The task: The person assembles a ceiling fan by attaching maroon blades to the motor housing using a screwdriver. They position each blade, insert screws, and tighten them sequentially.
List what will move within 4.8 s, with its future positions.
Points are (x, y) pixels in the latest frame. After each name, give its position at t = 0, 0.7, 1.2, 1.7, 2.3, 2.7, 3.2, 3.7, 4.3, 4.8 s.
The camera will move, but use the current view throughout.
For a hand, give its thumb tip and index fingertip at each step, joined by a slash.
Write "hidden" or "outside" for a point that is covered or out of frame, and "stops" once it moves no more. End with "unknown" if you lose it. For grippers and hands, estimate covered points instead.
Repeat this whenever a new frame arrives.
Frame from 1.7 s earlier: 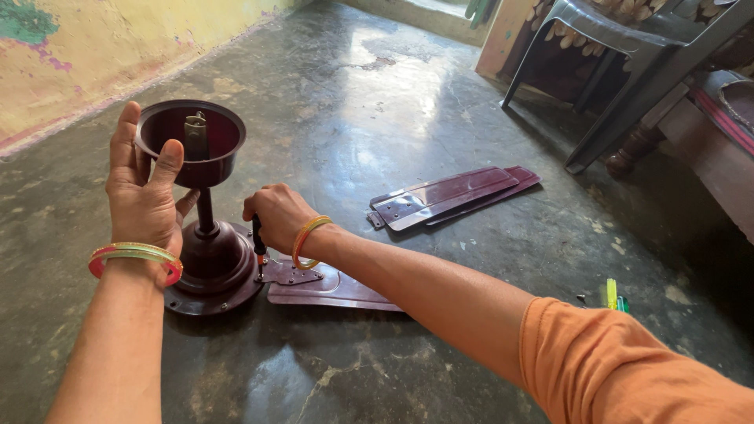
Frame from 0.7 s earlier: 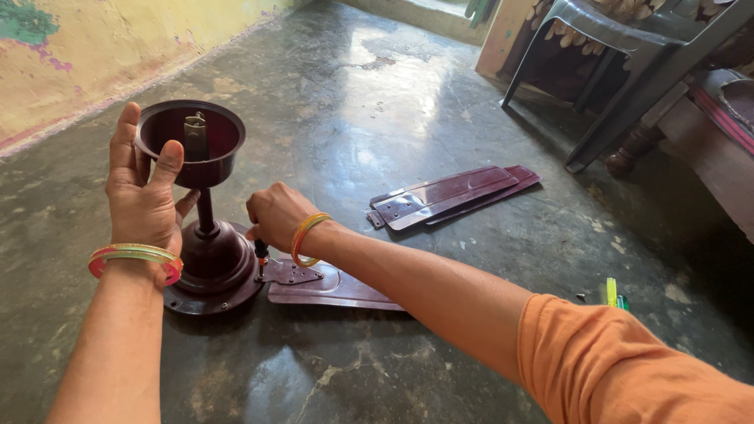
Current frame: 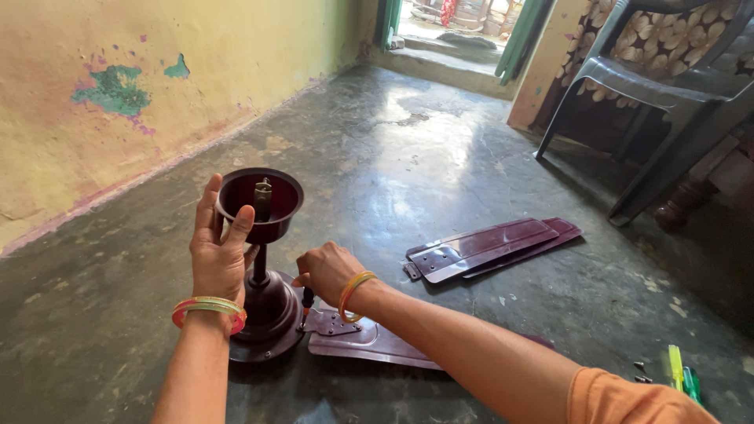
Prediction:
right hand: (295, 284)/(309, 280) (298, 282)/(310, 282) (318, 291)/(315, 287) (290, 297)/(316, 288) (286, 297)/(308, 285) (302, 296)/(303, 286) (304, 287)/(309, 286) (300, 300)/(312, 295) (321, 307)/(323, 303) (310, 299)/(322, 299)

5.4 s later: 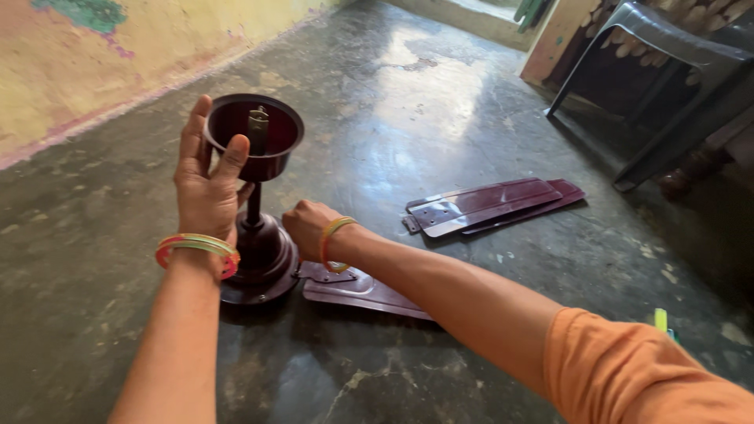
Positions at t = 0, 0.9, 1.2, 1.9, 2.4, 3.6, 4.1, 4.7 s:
black and orange screwdriver: (300, 259) (298, 264) (300, 266) (297, 265) (307, 237) (302, 242) (300, 241) (304, 248)
left hand: (249, 141)/(206, 102) (245, 138)/(198, 101) (250, 143)/(209, 105) (247, 134)/(206, 95) (242, 141)/(205, 100) (252, 209)/(239, 197) stops
right hand: (301, 246)/(303, 237) (302, 250)/(297, 246) (301, 243)/(296, 239) (297, 248)/(299, 247) (316, 235)/(311, 229) (311, 234)/(315, 233) (305, 228)/(313, 222) (308, 243)/(310, 240)

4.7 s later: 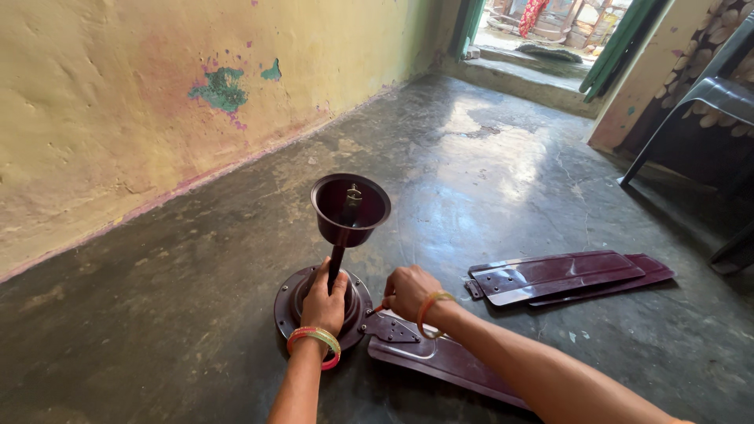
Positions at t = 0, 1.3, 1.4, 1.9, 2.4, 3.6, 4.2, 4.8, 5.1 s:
black and orange screwdriver: (382, 307) (377, 318) (376, 319) (375, 321) (392, 338) (389, 308) (385, 314) (385, 323) (382, 314)
right hand: (386, 303)/(387, 300) (388, 308)/(387, 307) (388, 307)/(387, 306) (380, 314)/(392, 303) (401, 323)/(409, 331) (397, 309)/(395, 304) (394, 310)/(393, 307) (393, 316)/(398, 317) (390, 309)/(394, 308)

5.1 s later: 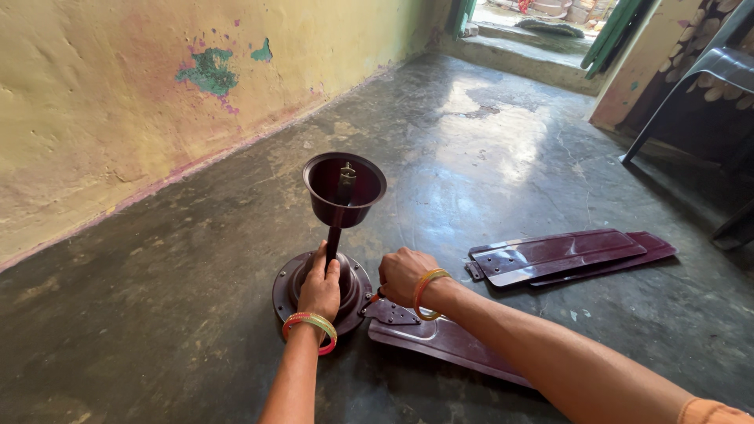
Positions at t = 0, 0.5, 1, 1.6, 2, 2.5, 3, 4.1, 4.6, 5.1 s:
black and orange screwdriver: (377, 296) (377, 295) (377, 297) (380, 301) (377, 300) (369, 309) (372, 314) (374, 313) (373, 305) (378, 298)
right hand: (385, 290)/(390, 290) (388, 288)/(397, 292) (386, 291)/(394, 292) (392, 295)/(395, 296) (389, 295)/(396, 298) (375, 298)/(380, 291) (375, 290)/(376, 288) (385, 304)/(384, 304) (381, 302)/(387, 299) (376, 301)/(393, 297)

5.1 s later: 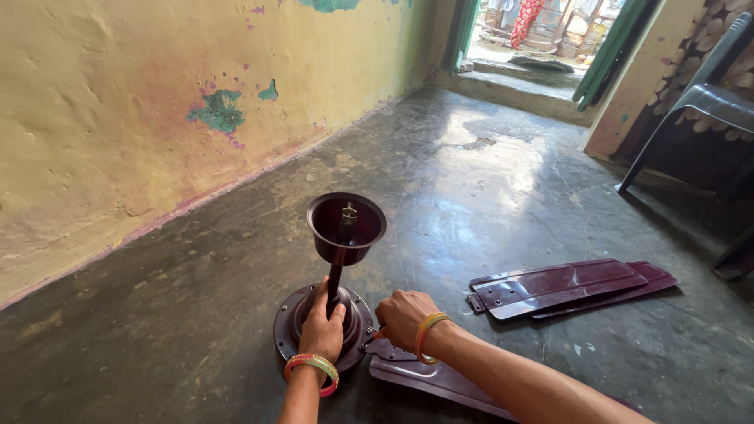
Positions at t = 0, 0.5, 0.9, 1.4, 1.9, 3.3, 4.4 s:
black and orange screwdriver: (379, 333) (390, 307) (389, 316) (386, 320) (382, 323) stops
left hand: (339, 305)/(323, 276) (341, 308)/(323, 275) (339, 309)/(323, 275) (338, 315)/(323, 276) (341, 320)/(325, 280) (344, 321)/(332, 281) (348, 319)/(331, 280)
right hand: (378, 336)/(394, 332) (406, 307)/(399, 303) (408, 311)/(396, 312) (403, 313)/(398, 317) (398, 312)/(402, 317) (397, 318)/(398, 316) (383, 311)/(380, 312)

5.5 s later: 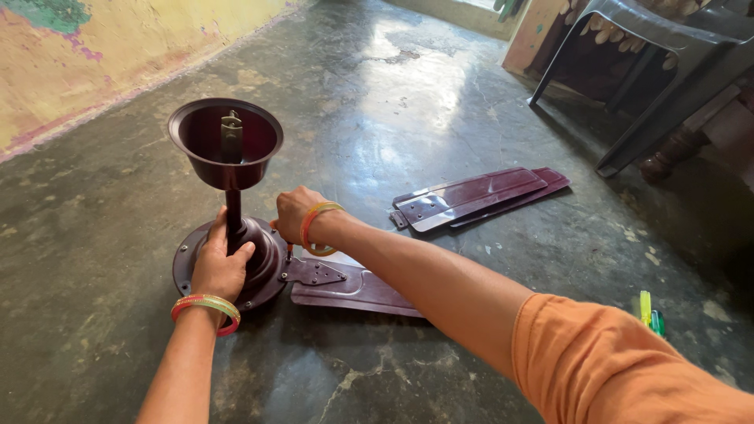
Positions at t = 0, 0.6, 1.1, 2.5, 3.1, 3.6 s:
right hand: (271, 228)/(295, 235) (290, 232)/(292, 229) (285, 239)/(300, 236) (294, 240)/(289, 239) (278, 231)/(290, 229) (293, 242)/(302, 236)

